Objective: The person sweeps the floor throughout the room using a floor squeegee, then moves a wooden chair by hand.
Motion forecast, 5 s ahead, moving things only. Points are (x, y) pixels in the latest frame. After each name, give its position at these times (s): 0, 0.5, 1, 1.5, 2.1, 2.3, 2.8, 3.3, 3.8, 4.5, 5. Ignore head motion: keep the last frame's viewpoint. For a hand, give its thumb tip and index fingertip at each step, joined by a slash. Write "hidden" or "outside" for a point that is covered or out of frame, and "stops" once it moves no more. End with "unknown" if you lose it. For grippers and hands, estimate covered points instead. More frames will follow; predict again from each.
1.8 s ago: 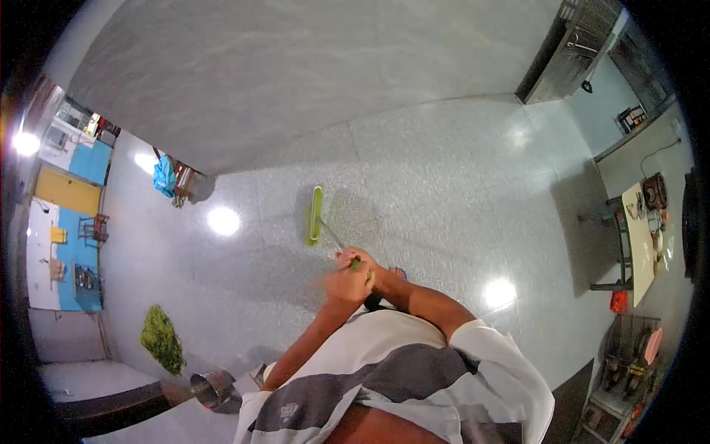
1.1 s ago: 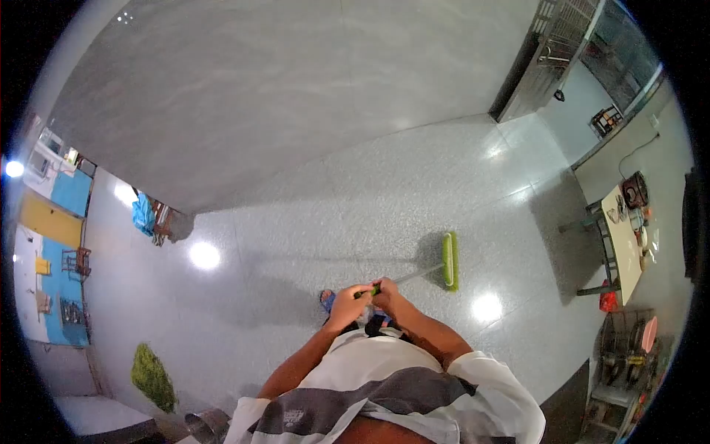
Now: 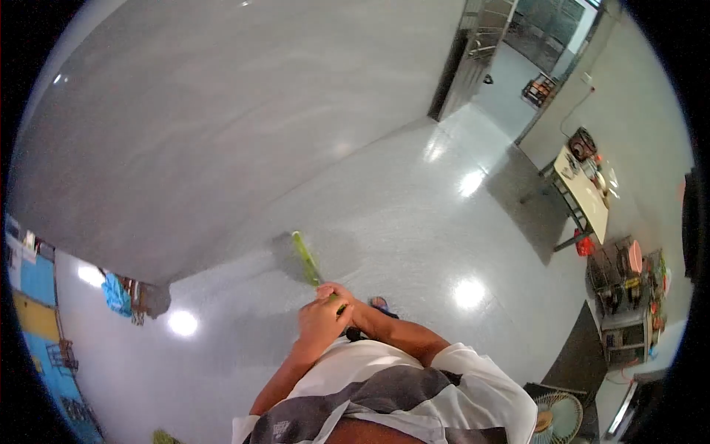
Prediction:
green broom with metal handle: (305, 258) (436, 226) (363, 218) (294, 216) (360, 198) (312, 219) (210, 246) (330, 161) (340, 162) (242, 169) (304, 160)
left hand: (351, 308)/(346, 305) (376, 267)/(379, 269) (350, 251)/(347, 252) (366, 232)/(361, 231) (335, 239)/(334, 241) (293, 249)/(290, 253) (287, 236)/(279, 233) (310, 197)/(308, 197) (307, 178)/(305, 181) (302, 156)/(299, 158) (280, 183)/(278, 178)
right hand: (323, 286)/(330, 290) (377, 260)/(376, 263) (334, 267)/(332, 267) (330, 242)/(336, 241) (338, 238)/(339, 241) (301, 258)/(302, 266) (267, 241)/(270, 240) (318, 209)/(319, 212) (316, 216)/(314, 210) (289, 177)/(293, 181) (297, 190)/(298, 193)

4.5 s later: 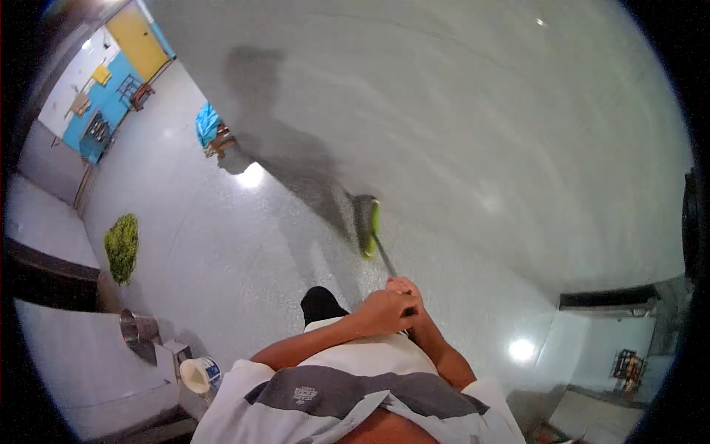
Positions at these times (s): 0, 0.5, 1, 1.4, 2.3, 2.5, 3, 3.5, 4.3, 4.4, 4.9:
green broom with metal handle: (373, 230) (434, 274) (281, 208) (222, 200) (350, 201) (315, 179) (223, 168) (236, 160) (206, 153) (197, 154) (172, 160)
left hand: (419, 319)/(417, 310) (385, 284)/(392, 272) (276, 235)/(277, 235) (287, 239)/(284, 230) (304, 187)/(306, 184) (281, 182)/(280, 178) (277, 176)/(269, 172) (220, 153)/(218, 146) (200, 216)/(202, 215) (202, 207)/(204, 207) (227, 190)/(227, 191)
right hand: (400, 284)/(398, 291) (403, 271)/(401, 273) (287, 234)/(283, 238) (288, 221)/(279, 222) (336, 206)/(330, 208) (302, 200)/(297, 203) (267, 181)/(272, 180) (245, 166)/(244, 168) (197, 176)/(197, 176) (204, 175)/(206, 174) (196, 163)/(198, 157)

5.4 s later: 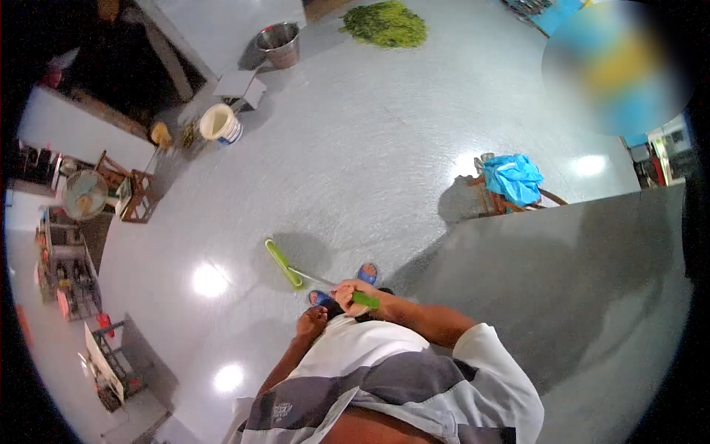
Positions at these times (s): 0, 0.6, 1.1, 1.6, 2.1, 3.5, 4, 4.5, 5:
green broom with metal handle: (285, 265) (384, 206) (307, 242) (221, 333) (297, 221) (221, 253) (266, 173) (175, 233) (190, 226)
left hand: (325, 315)/(324, 312) (306, 335)/(305, 332) (294, 344)/(295, 341) (286, 355)/(287, 353) (301, 323)/(300, 319) (269, 310)/(271, 310) (256, 298)/(258, 296) (257, 318)/(259, 318) (243, 276)/(246, 278)
right hand: (340, 288)/(338, 290) (435, 254)/(433, 259) (333, 288)/(331, 291) (276, 314)/(271, 321) (396, 198)/(384, 205) (277, 223)/(275, 234) (300, 191)/(302, 195) (209, 238)/(211, 239) (233, 185)/(230, 197)

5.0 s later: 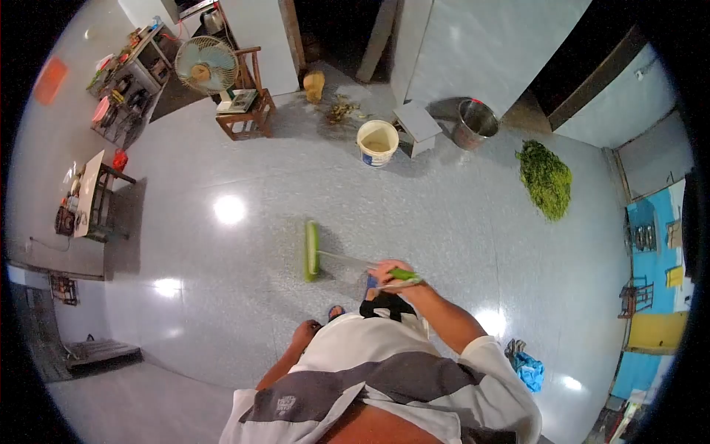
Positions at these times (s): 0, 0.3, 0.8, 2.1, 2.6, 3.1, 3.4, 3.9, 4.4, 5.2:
green broom with metal handle: (312, 251) (399, 226) (428, 200) (282, 153) (386, 162) (361, 126) (356, 110) (430, 111) (462, 112) (409, 104)
small gray stool: (416, 123) (416, 123) (416, 123) (416, 123) (416, 123) (416, 123) (416, 123) (420, 123) (428, 119) (436, 113)
left hand: (319, 327)/(318, 326) (332, 307)/(330, 307) (335, 278)/(334, 278) (300, 241)/(299, 242) (298, 229)/(297, 230) (308, 231)/(305, 233) (313, 232)/(311, 235) (360, 205)/(359, 205) (368, 194)/(365, 197) (373, 179)/(371, 181)
right hand: (385, 263)/(374, 269) (474, 261)/(460, 264) (447, 237)/(450, 240) (339, 171)/(330, 177) (448, 204)/(436, 204) (396, 165)/(386, 167) (409, 150)/(396, 147) (466, 143)/(456, 144) (487, 141)/(491, 144) (437, 133)/(434, 134)

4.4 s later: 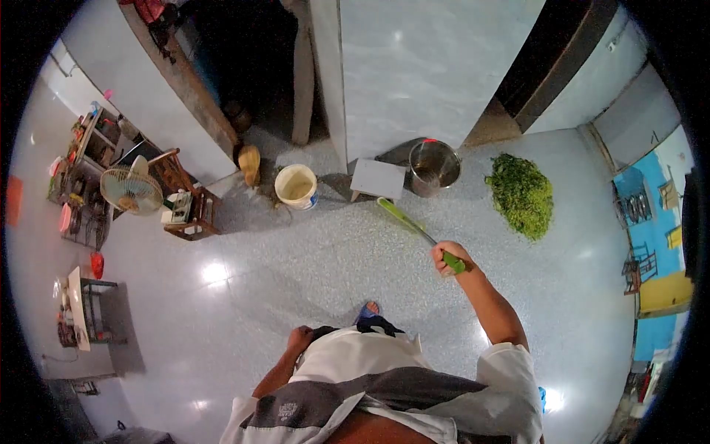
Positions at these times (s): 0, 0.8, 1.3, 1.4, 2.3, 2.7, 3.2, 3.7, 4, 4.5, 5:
green broom with metal handle: (401, 216) (323, 251) (340, 264) (362, 262) (399, 214) (431, 215) (490, 212) (483, 167) (515, 170) (522, 149) (517, 183)
left hand: (312, 333)/(312, 331) (314, 315)/(314, 314) (308, 328)/(307, 327) (310, 324)/(309, 324) (350, 281)/(348, 279) (362, 254)/(357, 255) (380, 236)/(379, 238) (381, 237)/(378, 238) (421, 233)/(417, 233) (431, 225)/(428, 224) (443, 209)/(440, 210)
right hand: (436, 250)/(441, 254) (364, 282)/(359, 287) (423, 309)/(416, 306) (447, 312)/(441, 312) (427, 273)/(424, 273) (478, 284)/(473, 277) (485, 245)/(481, 244) (519, 193)/(511, 192) (539, 177)/(538, 176) (542, 184)/(538, 183) (552, 210)/(554, 211)

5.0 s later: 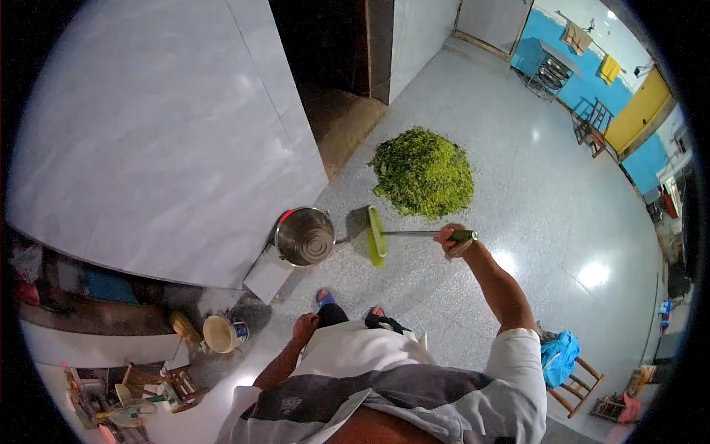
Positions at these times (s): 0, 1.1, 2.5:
green broom with metal handle: (376, 234) (339, 171) (374, 356)
left hand: (318, 319)/(317, 318) (307, 265)/(305, 266) (353, 240)/(354, 240)
right hand: (443, 227)/(445, 230) (404, 155)/(407, 157) (381, 351)/(382, 352)

